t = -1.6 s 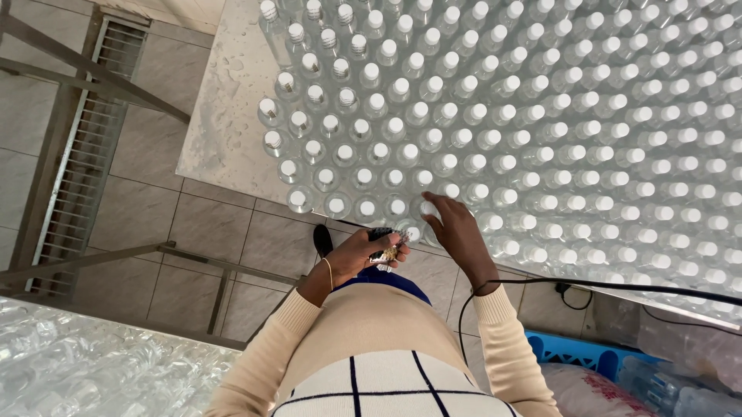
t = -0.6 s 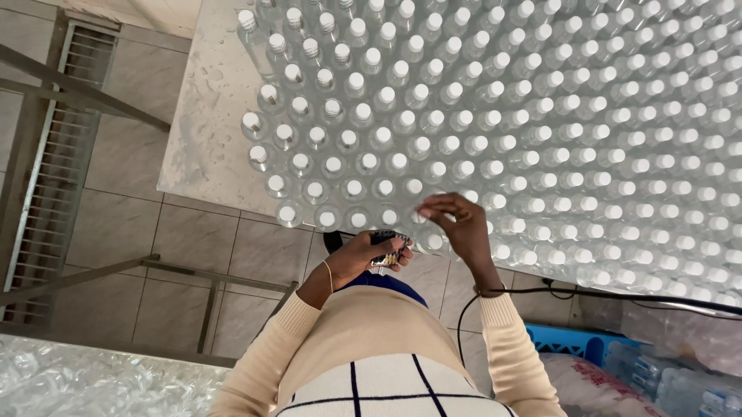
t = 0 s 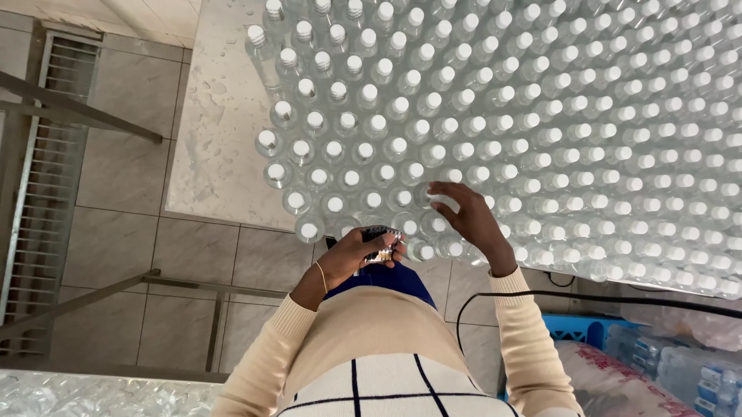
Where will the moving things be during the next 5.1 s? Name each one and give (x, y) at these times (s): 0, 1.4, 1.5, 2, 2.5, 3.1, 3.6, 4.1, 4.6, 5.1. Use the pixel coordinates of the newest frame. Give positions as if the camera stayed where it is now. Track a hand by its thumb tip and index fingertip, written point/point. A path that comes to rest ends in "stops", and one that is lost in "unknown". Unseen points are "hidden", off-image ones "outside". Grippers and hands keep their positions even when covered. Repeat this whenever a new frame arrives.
bunch of plastic cap seals: (381, 244) (408, 228) (412, 231) (419, 240) (391, 233) (390, 233) (390, 233) (389, 229) (398, 227) (410, 234)
clear plastic cap seal: hidden hidden hidden (431, 222) (416, 164) (420, 169) stops
left hand: (391, 236)/(402, 244) (418, 220)/(426, 222) (422, 222)/(429, 225) (432, 232)/(441, 235) (398, 222)/(408, 227) (397, 222)/(407, 227) (399, 221)/(409, 227) (397, 217)/(406, 222) (405, 214)/(414, 219) (425, 223)/(434, 225)
right hand: (432, 205)/(426, 189) (447, 233)/(437, 217) (449, 224)/(444, 206) (435, 227)/(427, 213) (418, 159)/(410, 155) (419, 179)/(413, 161) (416, 178)/(412, 160) (441, 152)/(444, 129) (452, 181)/(447, 168) (423, 230)/(413, 213)

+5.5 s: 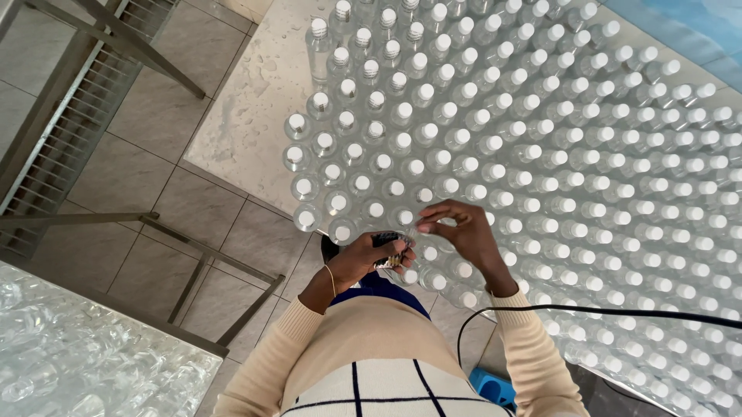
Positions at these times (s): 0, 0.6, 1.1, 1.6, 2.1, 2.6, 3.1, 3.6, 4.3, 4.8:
bunch of plastic cap seals: (392, 249) (383, 246) (383, 246) (390, 242) (386, 246) (370, 241) (372, 243) (375, 242) (359, 237) (361, 237)
clear plastic cap seal: (415, 231) (449, 184) (453, 185) (451, 186) (451, 186) hidden hidden hidden hidden hidden
clear plastic cap seal: hidden hidden hidden hidden (403, 231) (412, 165) (418, 167) (411, 167) hidden hidden
clear plastic cap seal: hidden hidden hidden hidden hidden hidden hidden (390, 228) (398, 138) (403, 140)
left hand: (402, 242)/(411, 250) (392, 238)/(401, 247) (392, 236)/(402, 245) (397, 231)/(410, 239) (398, 236)/(409, 244) (376, 230)/(390, 235) (378, 232)/(390, 238) (388, 229)/(402, 236) (362, 226)/(380, 228) (367, 224)/(382, 229)
right hand: (419, 230)/(419, 212) (460, 186)/(455, 178) (453, 191)/(459, 177) (448, 201)/(451, 184) (407, 236)/(402, 218) (419, 161)/(413, 153) (417, 178)/(419, 169) (391, 233)/(391, 221) (401, 131)/(395, 125) (406, 153)/(404, 142)

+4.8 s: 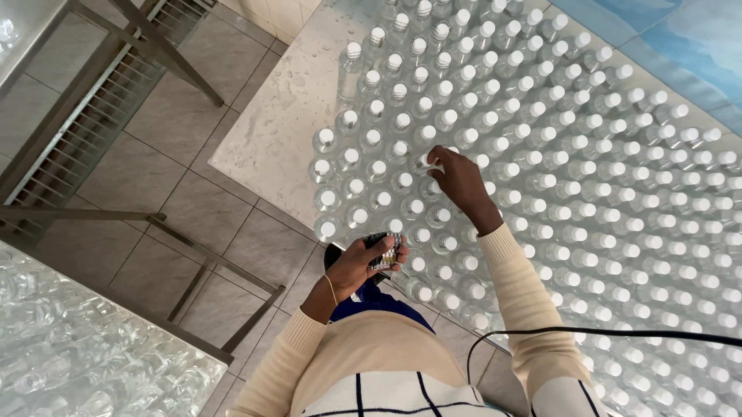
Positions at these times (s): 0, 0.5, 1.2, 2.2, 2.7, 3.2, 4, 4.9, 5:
bunch of plastic cap seals: (384, 251) (408, 253) (379, 250) (403, 245) (386, 233) (360, 241) (354, 236) (361, 235) (362, 236)
clear plastic cap seal: hidden (421, 238) (426, 130) hidden hidden hidden hidden hidden hidden
clear plastic cap seal: hidden hidden hidden (414, 228) (413, 174) (446, 82) stops
left hand: (391, 239)/(403, 245) (420, 241)/(431, 250) (381, 237)/(396, 236) (411, 231)/(421, 239) (391, 221)/(406, 225) (360, 227)/(376, 228) (355, 221)/(371, 224) (363, 221)/(379, 225) (363, 221)/(379, 225)
right hand: (430, 174)/(429, 163) (420, 248)/(424, 234) (428, 123)/(423, 115) (414, 233)/(411, 221) (421, 167)/(417, 162) (453, 76)/(447, 69) (444, 94)/(445, 75) (448, 93)/(440, 82) (446, 92)/(437, 82)

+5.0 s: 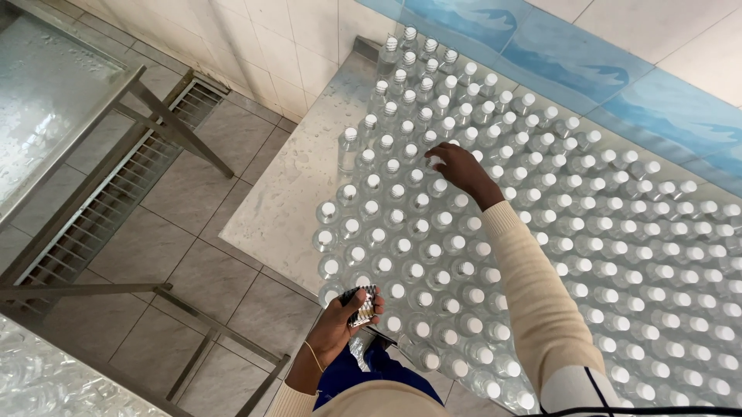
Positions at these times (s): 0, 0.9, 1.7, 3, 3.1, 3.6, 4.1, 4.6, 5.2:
bunch of plastic cap seals: (363, 306) (400, 312) (370, 313) (392, 307) (400, 312) (393, 313) (377, 313) (385, 312) (407, 323)
clear plastic cap seal: hidden (410, 296) (436, 185) hidden hidden hidden hidden hidden hidden
clear plastic cap seal: hidden hidden hidden hidden (410, 296) (414, 281) (440, 218) (449, 220) hidden
left hand: (363, 292)/(379, 294) (405, 301)/(416, 296) (369, 301)/(387, 299) (398, 296)/(413, 298) (409, 301)/(413, 313) (400, 302)/(413, 309) (379, 299)/(394, 300) (387, 299)/(402, 302) (419, 310)/(431, 319)
right hand: (434, 166)/(425, 158) (405, 314)/(393, 293) (436, 181)/(439, 174) (409, 295)/(405, 272) (405, 306)/(398, 292) (411, 284)/(411, 274) (444, 214)/(439, 205) (446, 227)/(451, 215) (419, 319)/(416, 303)

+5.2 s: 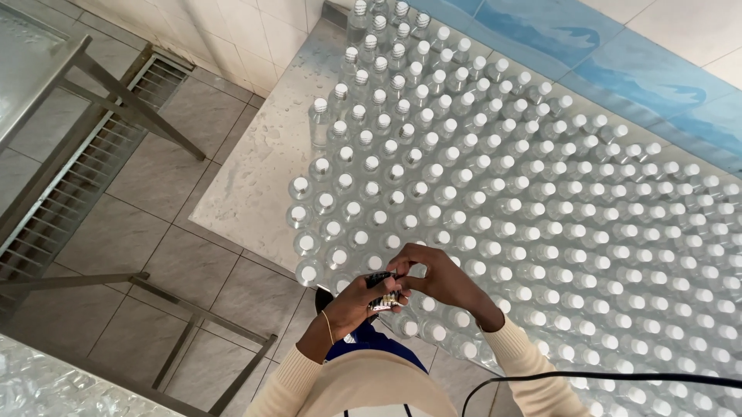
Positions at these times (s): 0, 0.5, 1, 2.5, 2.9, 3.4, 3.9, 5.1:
bunch of plastic cap seals: (384, 292) (382, 293) (369, 292) (392, 293) (371, 293) (368, 289) (366, 289) (393, 287)
clear plastic cap seal: (394, 276) (426, 219) (435, 214) hidden hidden hidden hidden hidden
clear plastic cap seal: hidden hidden hidden (408, 265) (434, 155) (438, 169) (437, 172) hidden
left hand: (394, 278)/(408, 286) (387, 278)/(399, 285) (375, 278)/(388, 284) (399, 280)/(410, 288) (376, 280)/(389, 286) (371, 276)/(380, 285) (369, 275)/(378, 283) (400, 275)/(413, 282)
right hand: (395, 287)/(391, 271) (430, 216)/(430, 196) (432, 219)/(433, 208) (414, 261)/(410, 247) (441, 153)/(438, 141) (437, 173)/(441, 167) (438, 180)/(436, 156) (404, 287)/(401, 261)

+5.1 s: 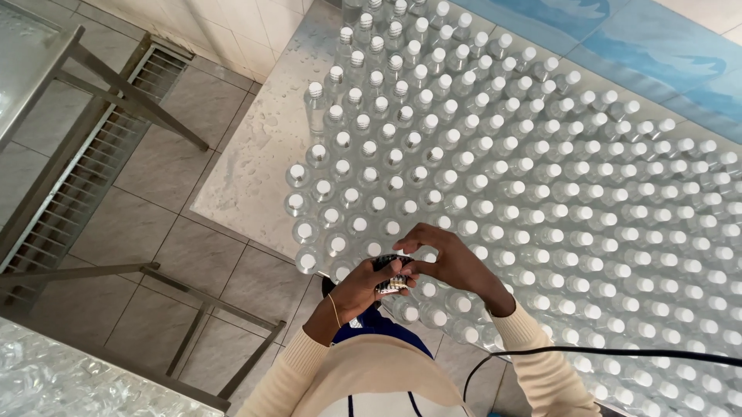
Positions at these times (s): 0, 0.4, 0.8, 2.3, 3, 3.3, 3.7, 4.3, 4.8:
bunch of plastic cap seals: (392, 275) (397, 278) (383, 277) (401, 288) (389, 281) (391, 281) (389, 281) (398, 282) (413, 291)
clear plastic cap seal: (402, 256) (421, 252) (448, 171) hidden hidden hidden hidden hidden hidden
clear plastic cap seal: hidden hidden hidden (413, 271) (460, 199) (463, 204) (462, 203) (464, 203) hidden
left hand: (399, 262)/(412, 269) (403, 266)/(414, 274) (384, 263)/(400, 265) (413, 277)/(424, 283) (394, 269)/(405, 274) (397, 268)/(406, 275) (396, 268)/(404, 275) (405, 269)/(415, 276) (425, 278)/(434, 287)
right hand: (402, 274)/(398, 248) (424, 251)/(420, 232) (450, 166)/(447, 155) (414, 282)/(412, 264) (465, 194)/(460, 187) (462, 209)/(463, 198) (461, 211)/(463, 195) (461, 211)/(462, 195) (426, 292)/(426, 270)

